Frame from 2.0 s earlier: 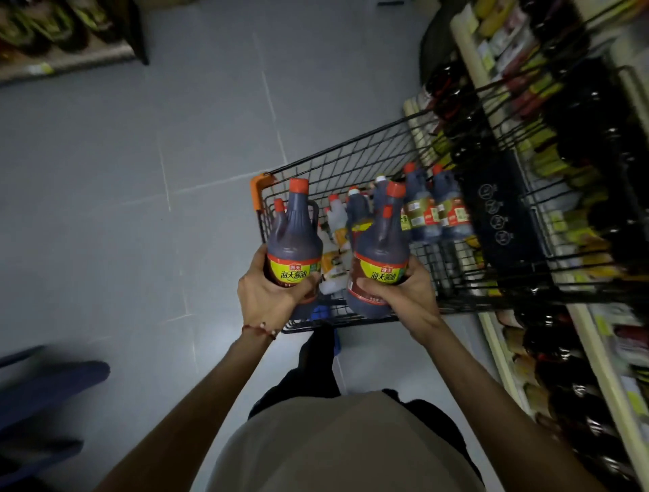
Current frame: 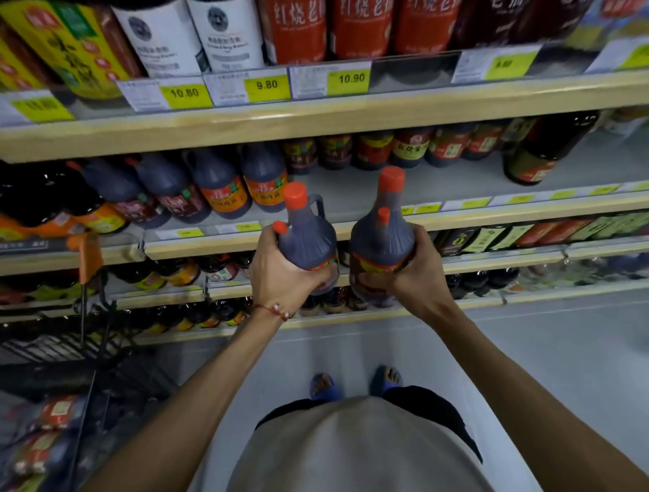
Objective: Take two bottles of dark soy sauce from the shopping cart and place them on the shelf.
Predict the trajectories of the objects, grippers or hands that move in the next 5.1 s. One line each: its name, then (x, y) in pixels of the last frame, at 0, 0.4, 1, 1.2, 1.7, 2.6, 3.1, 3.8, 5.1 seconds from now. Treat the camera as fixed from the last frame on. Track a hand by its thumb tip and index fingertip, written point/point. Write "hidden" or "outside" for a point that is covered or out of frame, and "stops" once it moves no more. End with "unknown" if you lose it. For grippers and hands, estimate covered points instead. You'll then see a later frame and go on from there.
red-capped soy sauce jug with yellow and maroon label: (307, 246) (312, 200) (313, 177) (314, 170) (317, 177) (317, 177) (317, 177) (317, 177) (307, 171)
red-capped soy sauce jug with yellow and maroon label: (381, 246) (382, 206) (374, 203) (373, 201) (381, 207) (407, 204) (386, 175) (367, 167) (367, 170)
left hand: (334, 266)/(291, 239) (238, 262)/(223, 273) (329, 199)/(298, 173) (330, 192)/(299, 158) (324, 215)/(297, 184) (430, 239)/(392, 206) (372, 200)/(356, 165) (363, 193)/(341, 167) (310, 189)/(294, 178)
right hand: (364, 277)/(393, 232) (360, 240)/(394, 191) (353, 230)/(387, 188) (352, 229)/(386, 187) (368, 235)/(392, 195) (417, 237)/(410, 193) (381, 205)/(403, 155) (363, 186)/(380, 157) (315, 199)/(323, 174)

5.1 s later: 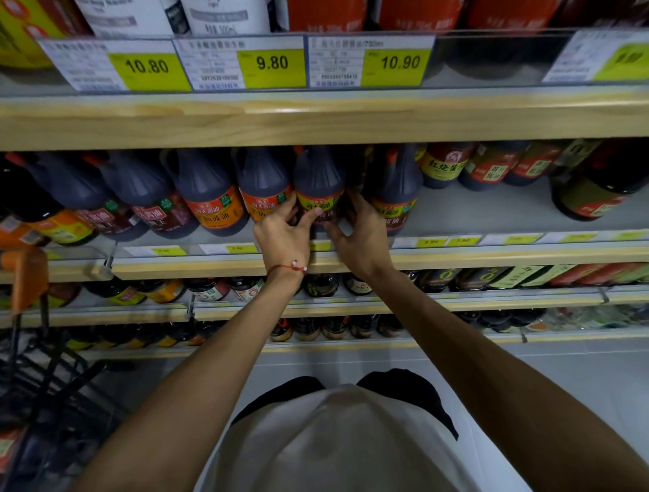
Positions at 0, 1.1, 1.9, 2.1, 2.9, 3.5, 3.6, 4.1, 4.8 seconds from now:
red-capped soy sauce jug with yellow and maroon label: (393, 190) (385, 188) (362, 186) (362, 184) (361, 190) (361, 190) hidden hidden hidden
left hand: (320, 208)/(302, 193) (382, 219)/(362, 193) (362, 210)/(344, 193) (365, 216)/(344, 194) (314, 354)/(282, 335) outside outside outside outside
right hand: (326, 221)/(338, 191) (397, 224)/(409, 196) (379, 209)/(390, 179) (378, 220)/(390, 185) (345, 352)/(345, 316) outside outside outside outside

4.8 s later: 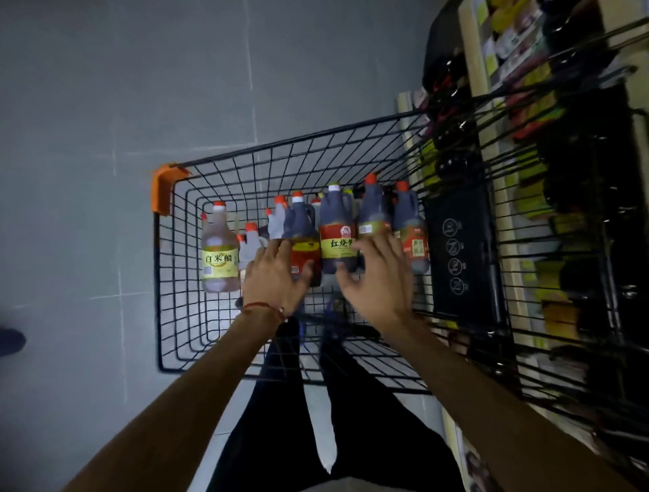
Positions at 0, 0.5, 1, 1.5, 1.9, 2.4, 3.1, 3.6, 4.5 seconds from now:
soy sauce jug with orange cap, white collar and red-yellow label: (301, 241) (303, 240) (273, 244) (270, 246) (266, 242) (284, 249) (344, 309) (371, 453) outside
gold-capped soy sauce jug: (337, 231) (337, 231) (337, 230) (329, 233) (319, 236) (345, 262) (430, 328) outside outside
left hand: (309, 261)/(291, 248) (325, 249)/(287, 245) (299, 245)/(263, 248) (288, 255)/(262, 249) (286, 247)/(255, 246) (305, 273)/(276, 248) (365, 345)/(347, 280) outside/(386, 406) outside
right hand: (344, 264)/(355, 253) (338, 260)/(347, 254) (332, 249)/(352, 234) (303, 255)/(345, 232) (310, 269)/(324, 239) (333, 307)/(349, 260) (388, 389)/(434, 324) outside outside

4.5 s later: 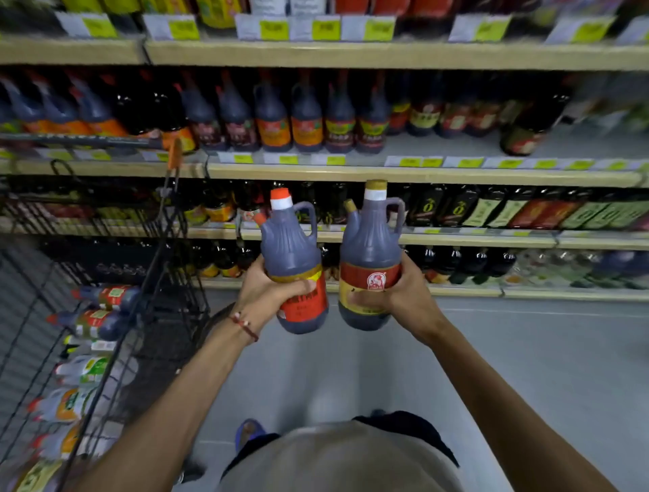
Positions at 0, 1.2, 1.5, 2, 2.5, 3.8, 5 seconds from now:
soy sauce jug with orange cap, white collar and red-yellow label: (293, 266) (428, 121) (430, 107) (429, 111) stops
gold-capped soy sauce jug: (369, 261) (476, 132) (474, 122) (475, 125) (469, 132) (485, 128) (458, 120)
left hand: (315, 288)/(298, 258) (434, 150)/(413, 130) (434, 132)/(416, 99) (432, 135)/(416, 105) (433, 128)/(407, 112) (480, 152)/(461, 126) (443, 144)/(431, 134)
right hand: (353, 302)/(371, 254) (457, 159)/(476, 132) (455, 153)/(476, 120) (456, 155)/(477, 123) (452, 163)/(472, 128) (472, 160)/(484, 123) (461, 143)/(470, 129)

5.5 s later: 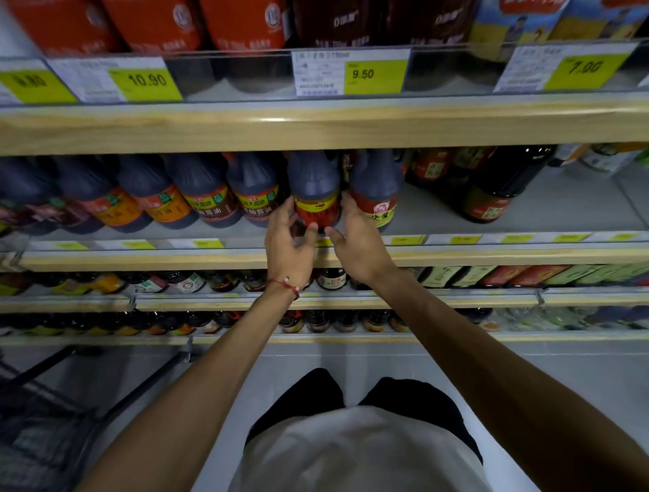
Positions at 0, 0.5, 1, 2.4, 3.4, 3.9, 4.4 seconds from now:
gold-capped soy sauce jug: (375, 189) (375, 189) (375, 189) (363, 187) (355, 188) stops
left hand: (311, 225)/(292, 197) (300, 205)/(283, 192) (297, 204)/(282, 190) (356, 206)/(341, 194) (334, 249)/(324, 227) (261, 348)/(237, 314) outside
right hand: (328, 230)/(341, 193) (314, 216)/(329, 191) (313, 208)/(329, 185) (366, 210)/(380, 184) (368, 251)/(372, 228) (290, 344)/(292, 301) outside/(72, 490)

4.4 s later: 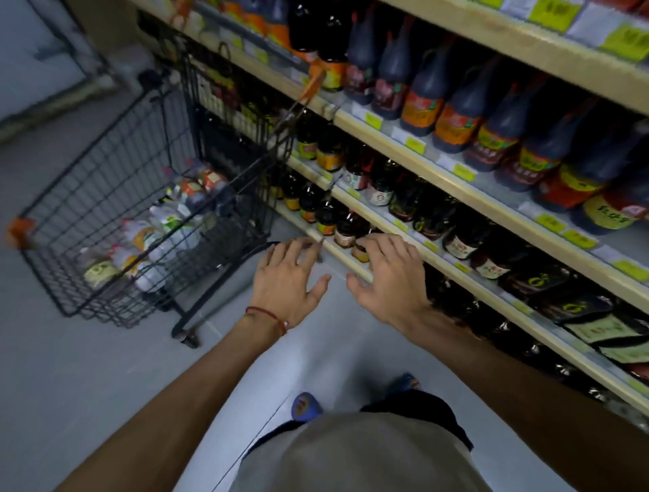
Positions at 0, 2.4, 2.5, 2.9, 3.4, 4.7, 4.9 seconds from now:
red-capped soy sauce jug with gold and red label: (189, 190) hidden (171, 177) (162, 182) (159, 180) (147, 111) (170, 115)
red-capped soy sauce jug with gold and red label: (210, 179) (190, 161) (191, 164) (190, 168) (193, 172) (184, 96) (209, 108)
right hand: (352, 272)/(363, 248) (212, 186)/(217, 173) (210, 192)/(216, 178) (202, 198)/(217, 178) (197, 199)/(218, 188) (189, 146)/(219, 120) (203, 150)/(248, 134)

